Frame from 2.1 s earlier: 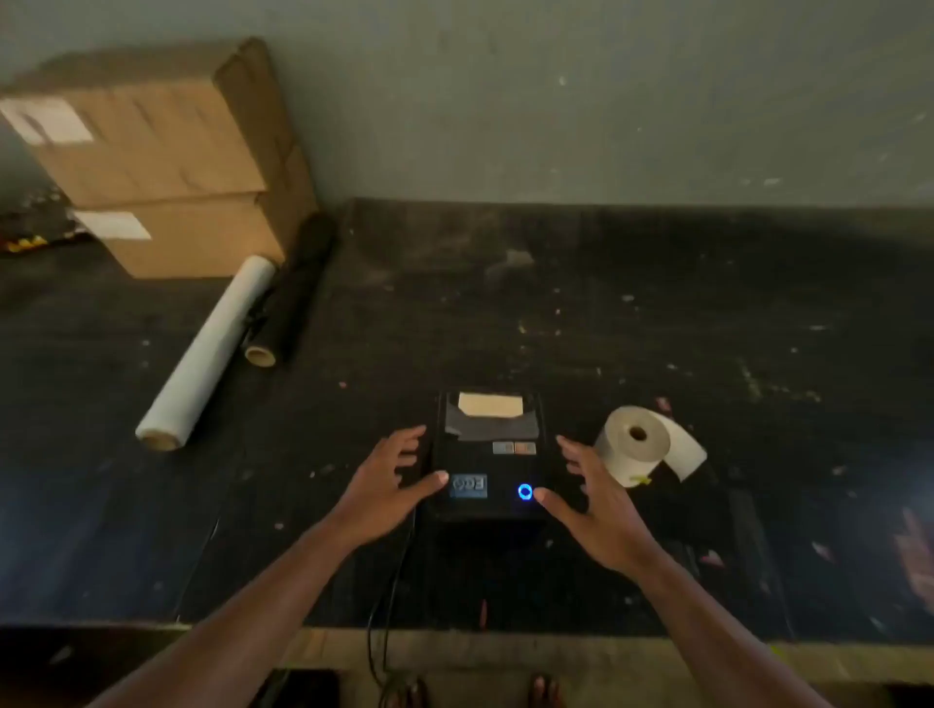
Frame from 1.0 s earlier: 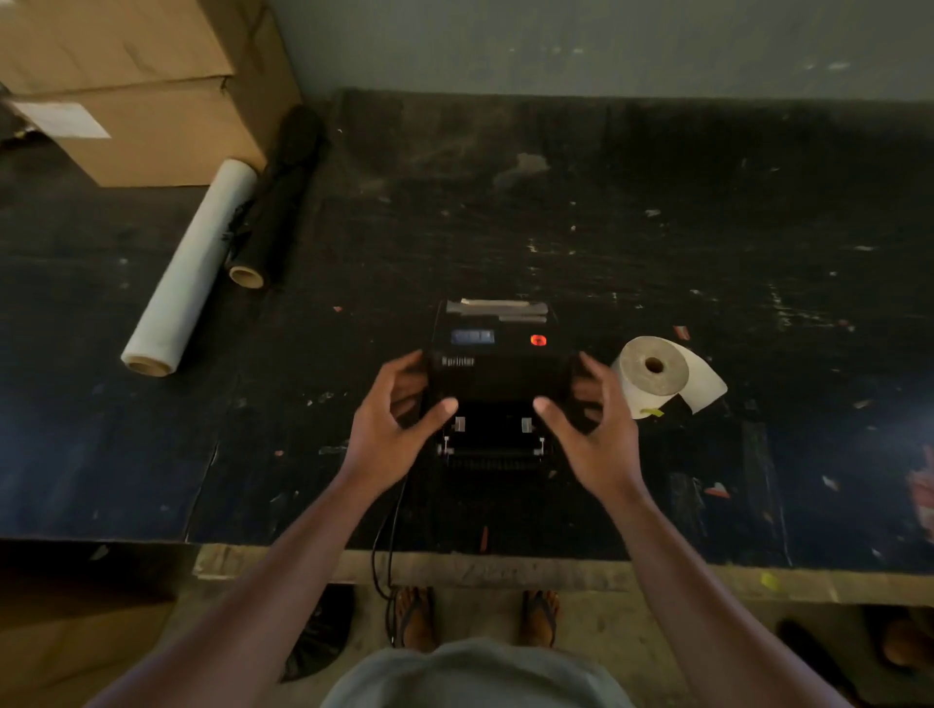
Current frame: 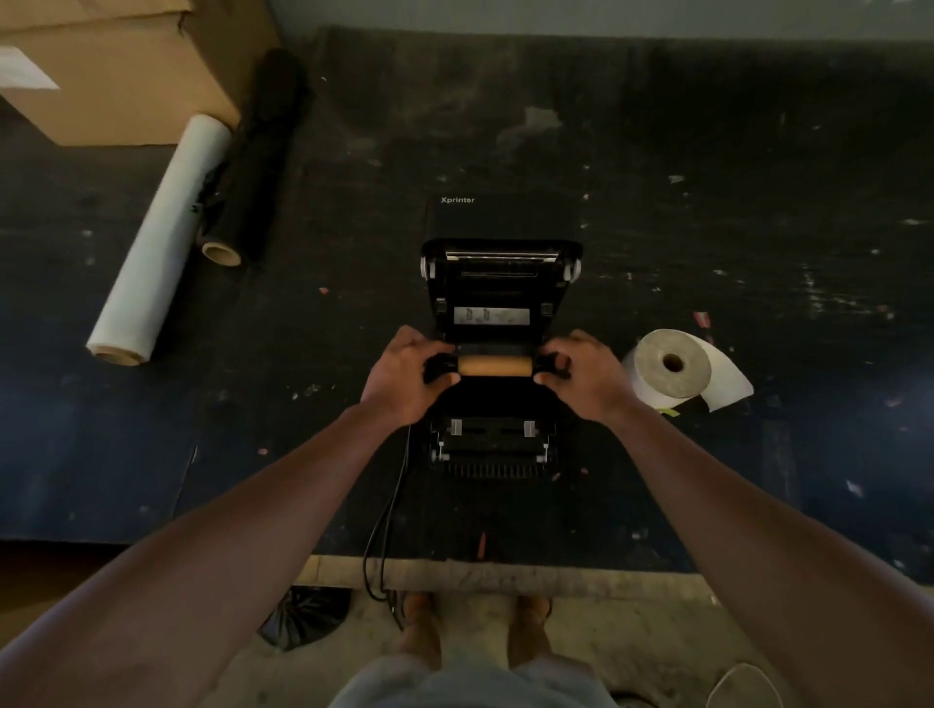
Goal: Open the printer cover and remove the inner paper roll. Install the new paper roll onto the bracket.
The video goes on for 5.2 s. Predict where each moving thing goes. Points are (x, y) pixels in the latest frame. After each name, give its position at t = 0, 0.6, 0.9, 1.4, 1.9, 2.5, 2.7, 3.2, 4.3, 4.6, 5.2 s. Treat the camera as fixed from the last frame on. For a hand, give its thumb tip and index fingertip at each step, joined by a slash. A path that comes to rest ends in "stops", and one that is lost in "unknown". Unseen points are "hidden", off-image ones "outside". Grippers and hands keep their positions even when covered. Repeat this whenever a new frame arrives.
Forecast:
empty brown cardboard core: (495, 366) (512, 372) (544, 443) (637, 471) (686, 512) (740, 529) (732, 523) (731, 523) (682, 509) stops
black roll spindle: (495, 366) (506, 372) (534, 440) (626, 465) (654, 477) (641, 483) (636, 490) stops
black spindle end disc: (537, 363) (560, 370) (611, 456) (693, 500) hidden hidden hidden hidden hidden hidden hidden
white paper roll: (667, 371) (667, 371) (667, 371) (667, 371) (667, 371) (667, 371) (667, 371) (658, 369) (655, 369) (683, 364) (650, 408)
small yellow-green tape piece: (668, 413) (668, 413) (668, 413) (668, 413) (668, 413) (668, 413) (668, 413) (668, 411) (661, 408) (713, 378) (685, 415)
left hand: (453, 380)/(450, 347) (464, 367)/(459, 359) (495, 422)/(490, 420) (586, 442)/(577, 434) (629, 456)/(616, 446) (630, 452)/(614, 450) (643, 420)/(630, 412) (732, 392)/(740, 382) (692, 400)/(665, 371) (707, 341)/(682, 339) (650, 388)/(622, 385)
right hand: (539, 379)/(538, 351) (560, 386)/(559, 365) (616, 459)/(609, 449) (690, 507)/(702, 481) (696, 537)/(696, 513) (741, 552)/(747, 534) (732, 548)/(738, 530) (730, 548)/(739, 531) (675, 522)/(697, 500) (715, 454)/(717, 440) (704, 427)/(722, 400)

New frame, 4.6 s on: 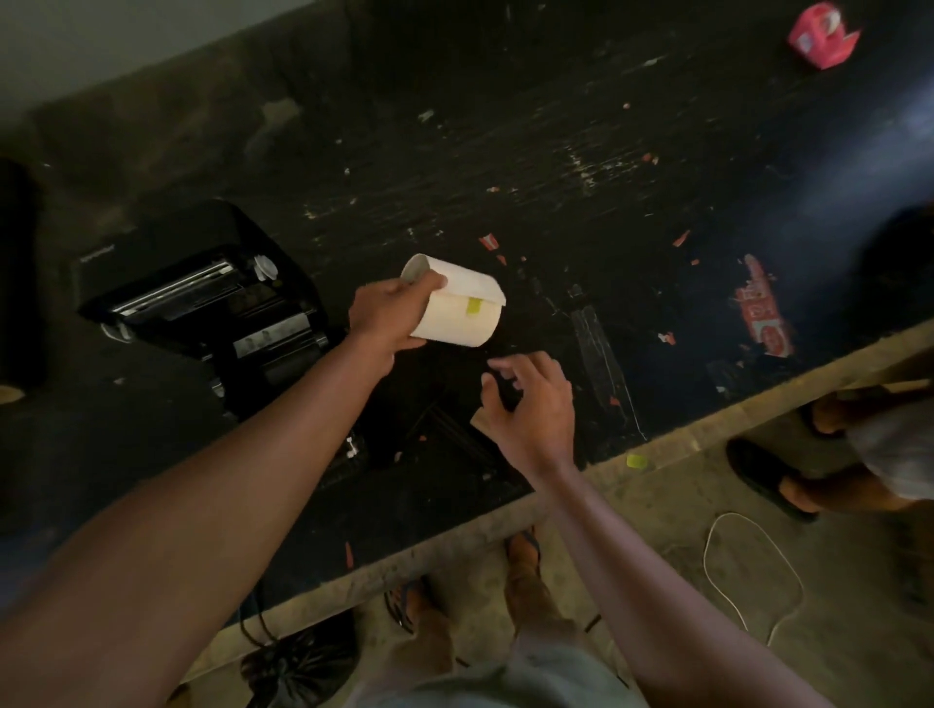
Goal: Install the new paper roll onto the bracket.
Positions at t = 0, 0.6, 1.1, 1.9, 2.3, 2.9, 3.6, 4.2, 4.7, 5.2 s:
black roll spindle: (452, 435) (452, 435) (452, 435) (452, 435) (452, 435) (452, 435) (447, 436) (349, 405) (342, 407) (362, 412)
white paper roll: (454, 302) (408, 364) (381, 364) (363, 391) (326, 418) (283, 476) (273, 491) (269, 459) (289, 438) (323, 425)
small yellow-green tape piece: (474, 305) (425, 359) (456, 379) (501, 449) hidden hidden (498, 449) stops
left hand: (444, 275)/(423, 283) (370, 353)/(368, 357) (335, 361)/(332, 367) (301, 406)/(318, 393) (268, 438)/(288, 418) (220, 509)/(248, 477) (199, 535)/(237, 496) (194, 498)/(227, 460) (221, 472)/(254, 436) (267, 450)/(276, 429)
right hand: (488, 379)/(492, 363) (431, 367)/(440, 333) (457, 383)/(459, 378) (482, 433)/(496, 401) (322, 409)/(367, 408) (378, 420)/(381, 420) (429, 401)/(414, 403) (396, 370)/(385, 353) (383, 382)/(373, 363) (375, 400)/(369, 397)

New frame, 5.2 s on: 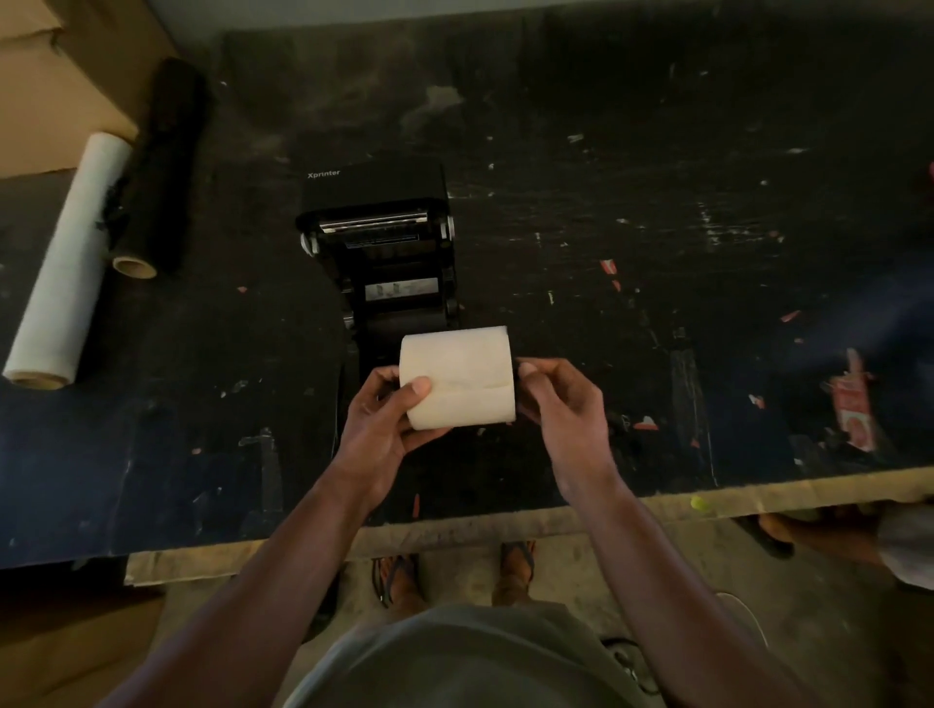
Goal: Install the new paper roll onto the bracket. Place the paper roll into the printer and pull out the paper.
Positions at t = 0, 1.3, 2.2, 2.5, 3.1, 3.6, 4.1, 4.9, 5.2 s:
black roll spindle: (512, 375) (735, 383) (657, 372) (570, 361) (375, 381) (372, 360) (397, 328) hidden hidden
black spindle end disc: hidden (624, 416) (573, 337) (512, 353) (315, 408) (324, 372) (355, 335) hidden hidden
white paper roll: (457, 378) (745, 386) (667, 375) (571, 361) (369, 383) (372, 361) (399, 327) stops
left hand: (426, 382)/(420, 369) (623, 422)/(625, 401) (568, 345)/(584, 329) (503, 360)/(512, 331) (307, 398)/(343, 392) (336, 382)/(336, 359) (368, 346)/(350, 320) (373, 350)/(358, 335) (373, 358)/(361, 352)
right hand: (524, 368)/(516, 365) (807, 391)/(785, 392) (722, 366)/(719, 380) (610, 343)/(617, 359) (376, 366)/(413, 346) (398, 348)/(420, 336) (423, 327)/(440, 318) (431, 336)/(442, 325) (432, 348)/(438, 339)

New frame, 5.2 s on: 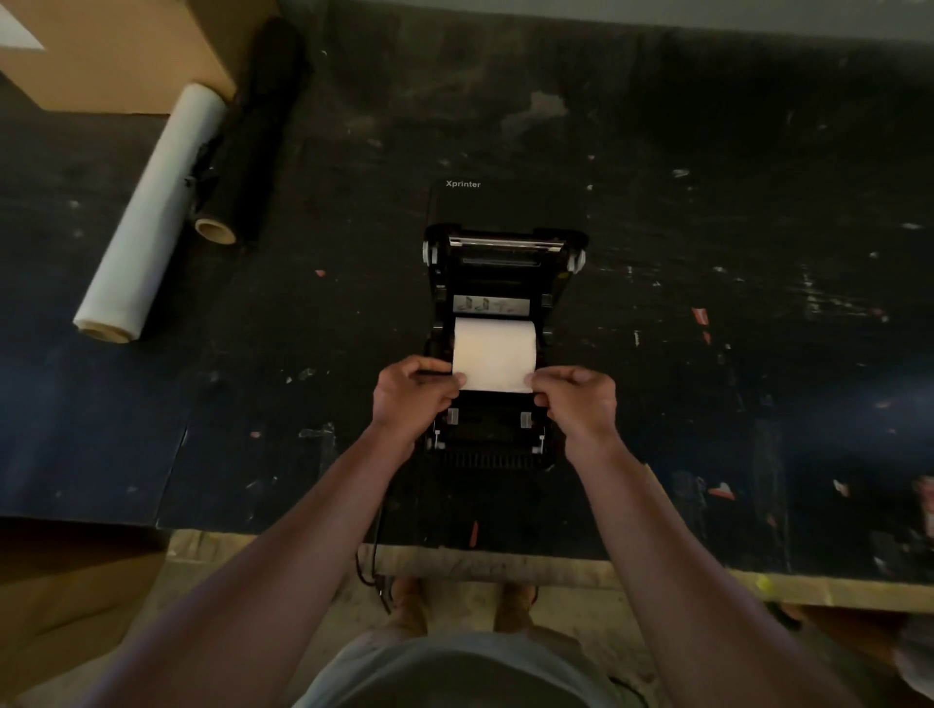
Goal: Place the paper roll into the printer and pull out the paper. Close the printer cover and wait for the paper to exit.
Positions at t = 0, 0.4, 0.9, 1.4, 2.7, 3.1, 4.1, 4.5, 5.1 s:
black printer cover: (505, 239) (505, 239) (505, 239) (505, 239) (505, 239) (505, 239) (506, 236) (505, 264) (494, 381)
left hand: (463, 377)/(450, 368) (460, 391)/(453, 389) (453, 401)/(454, 398) (455, 407)/(435, 394) (485, 462)/(483, 435) (463, 467)/(471, 452) (420, 281)/(417, 260) (444, 244)/(429, 224) (431, 446)/(413, 392)
right hand: (526, 377)/(534, 370) (523, 395)/(526, 389) (523, 403)/(527, 402) (490, 443)/(492, 415) (503, 457)/(496, 443) (506, 463)/(501, 465) (590, 246)/(592, 230) (576, 237)/(576, 236) (547, 456)/(571, 414)

